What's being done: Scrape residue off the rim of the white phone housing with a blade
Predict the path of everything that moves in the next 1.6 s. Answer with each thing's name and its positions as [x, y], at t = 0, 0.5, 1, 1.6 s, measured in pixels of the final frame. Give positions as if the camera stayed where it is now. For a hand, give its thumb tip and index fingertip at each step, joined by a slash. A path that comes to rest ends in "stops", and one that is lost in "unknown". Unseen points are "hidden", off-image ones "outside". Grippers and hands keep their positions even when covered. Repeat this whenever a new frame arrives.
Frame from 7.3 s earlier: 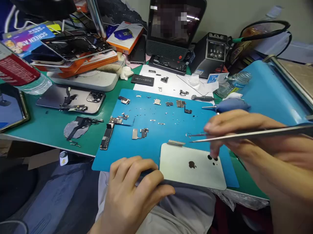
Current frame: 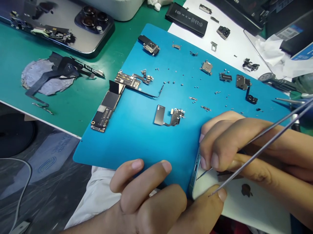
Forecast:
white phone housing: hidden [243, 193] [247, 200] [249, 200]

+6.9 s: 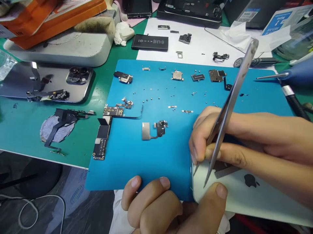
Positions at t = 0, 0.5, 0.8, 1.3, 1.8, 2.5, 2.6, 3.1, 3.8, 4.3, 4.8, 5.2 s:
white phone housing: hidden [246, 182] [247, 183] [248, 184] [255, 191] [263, 197] [264, 198] [264, 194] [263, 195] [260, 191] [254, 185] [256, 185]
metal tweezers: [229, 109] [226, 114] [227, 114] [224, 121] [222, 132] [224, 135] [230, 143] [225, 135] [229, 131] [225, 128] [227, 119] [233, 106]
right hand: [201, 146]/[197, 158] [203, 149]/[191, 151] [204, 151]/[191, 155] [200, 161]/[193, 171] [205, 168]/[200, 183] [215, 168]/[208, 180] [221, 179]/[209, 188] [217, 169]/[202, 172] [217, 165]/[206, 169] [214, 156]/[204, 163] [208, 150]/[203, 155] [210, 132]/[203, 146]

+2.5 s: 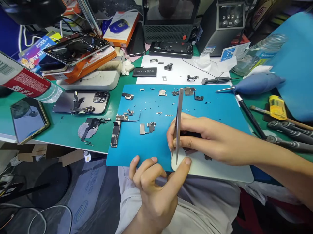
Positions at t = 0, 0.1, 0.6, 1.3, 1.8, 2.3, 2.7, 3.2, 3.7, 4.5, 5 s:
white phone housing: [209, 161] [210, 162] [211, 160] [210, 160] [209, 158] [207, 156] [206, 155] [211, 154] [215, 149] [215, 148] [211, 147]
metal tweezers: [179, 125] [180, 127] [179, 125] [180, 122] [180, 121] [182, 117] [184, 110] [184, 113] [186, 105] stops
left hand: [163, 165]/[184, 160] [168, 165]/[184, 160] [166, 167]/[187, 161] [164, 168]/[186, 160] [163, 169]/[185, 160] [167, 166]/[187, 162] [170, 165]/[190, 159] [180, 164]/[188, 155] [178, 156]/[193, 142] [198, 172]/[191, 142] [194, 165]/[189, 144]
right hand: [172, 140]/[174, 150] [173, 142]/[174, 153] [172, 139]/[172, 147] [172, 137]/[174, 144] [172, 134]/[174, 142] [173, 133]/[173, 138] [173, 124]/[173, 134] [177, 124]/[175, 134] [178, 117]/[176, 123] [173, 119]/[175, 123] [175, 119]/[176, 127]

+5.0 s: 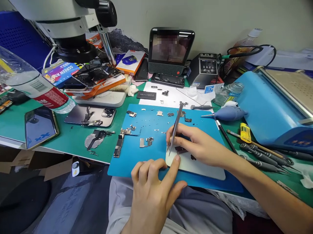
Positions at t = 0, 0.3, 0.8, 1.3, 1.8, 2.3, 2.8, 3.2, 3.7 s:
white phone housing: [194, 161] [192, 159] [189, 157] [187, 157] [187, 156] [189, 157] [193, 159] [194, 159] [191, 157]
metal tweezers: [175, 128] [176, 127] [174, 131] [174, 128] [174, 128] [174, 127] [175, 128] [177, 128] [189, 114]
right hand: [167, 137]/[168, 143] [167, 136]/[168, 143] [165, 138]/[167, 147] [166, 138]/[166, 145] [166, 137]/[167, 144] [166, 135]/[166, 142] [167, 136]/[169, 142] [169, 136]/[171, 140] [182, 116]/[186, 120]

